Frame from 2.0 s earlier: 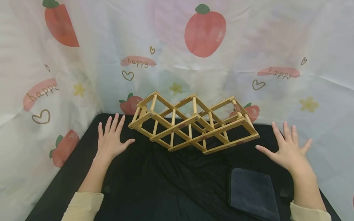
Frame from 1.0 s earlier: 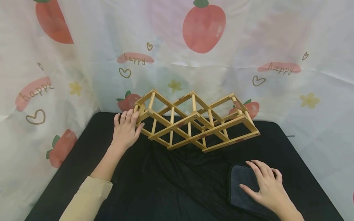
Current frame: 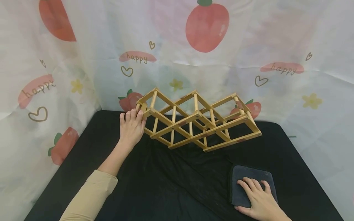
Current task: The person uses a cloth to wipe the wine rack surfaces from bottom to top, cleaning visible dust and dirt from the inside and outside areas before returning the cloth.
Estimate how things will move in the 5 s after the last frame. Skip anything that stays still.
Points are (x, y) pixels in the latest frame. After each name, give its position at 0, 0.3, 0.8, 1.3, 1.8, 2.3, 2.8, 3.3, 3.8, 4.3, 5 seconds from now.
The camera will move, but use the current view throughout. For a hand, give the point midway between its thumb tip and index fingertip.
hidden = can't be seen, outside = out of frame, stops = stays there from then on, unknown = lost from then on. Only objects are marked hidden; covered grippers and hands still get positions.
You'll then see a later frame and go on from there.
dark blue-gray cloth: (253, 189) (254, 189) (255, 189) (259, 186) (263, 167) (272, 157) (260, 150) (252, 146) (250, 146) (250, 146) (246, 147)
right hand: (241, 193) (243, 193) (244, 193) (247, 186) (262, 166) (275, 157) (262, 148) (251, 142) (243, 141) (242, 141) (238, 144)

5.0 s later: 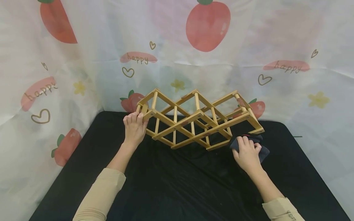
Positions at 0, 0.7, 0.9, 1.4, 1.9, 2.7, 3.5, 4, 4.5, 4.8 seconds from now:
dark blue-gray cloth: (249, 148) (243, 156) (245, 156) (263, 154) (253, 146) (239, 147) (241, 148) (258, 142) (241, 149) (248, 145)
right hand: (241, 144) (236, 153) (240, 151) (269, 142) (256, 137) (238, 144) (239, 145) (256, 137) (237, 146) (247, 142)

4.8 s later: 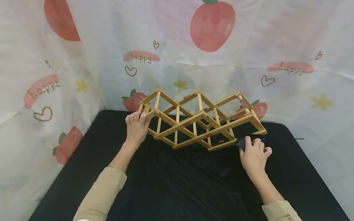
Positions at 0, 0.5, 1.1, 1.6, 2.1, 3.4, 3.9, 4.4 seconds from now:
dark blue-gray cloth: (250, 146) (246, 147) (246, 149) (242, 149) (232, 146) (222, 147) (220, 147) (214, 152)
right hand: (250, 143) (246, 143) (246, 146) (244, 143) (234, 138) (216, 136) (213, 136) (207, 141)

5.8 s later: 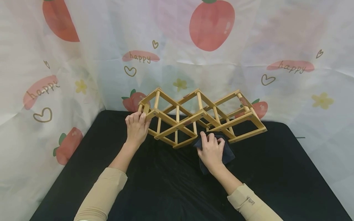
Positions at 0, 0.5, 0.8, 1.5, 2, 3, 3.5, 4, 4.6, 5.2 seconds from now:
dark blue-gray cloth: (213, 150) (220, 149) (226, 147) (213, 150) (222, 148) (220, 147) (217, 148) (215, 150) (223, 149) (213, 150)
right hand: (206, 138) (216, 137) (222, 135) (203, 140) (214, 135) (212, 136) (208, 137) (205, 139) (216, 137) (204, 140)

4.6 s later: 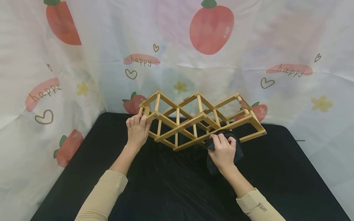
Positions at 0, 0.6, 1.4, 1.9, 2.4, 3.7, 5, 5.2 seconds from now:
dark blue-gray cloth: (223, 151) (213, 153) (209, 145) (202, 137) (201, 136) (198, 139) (197, 139) (203, 135)
right hand: (216, 139) (204, 142) (200, 137) (192, 128) (190, 127) (184, 132) (183, 137) (190, 131)

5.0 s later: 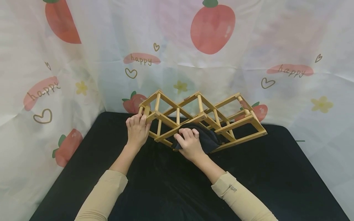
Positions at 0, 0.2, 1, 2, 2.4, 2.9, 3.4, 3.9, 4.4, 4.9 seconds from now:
dark blue-gray cloth: (197, 139) (204, 136) (198, 139) (196, 140) (209, 135) (237, 130) (273, 120) (277, 107) (264, 111) (257, 109)
right hand: (183, 137) (191, 131) (184, 136) (183, 139) (195, 130) (222, 125) (252, 115) (259, 109) (248, 109) (241, 108)

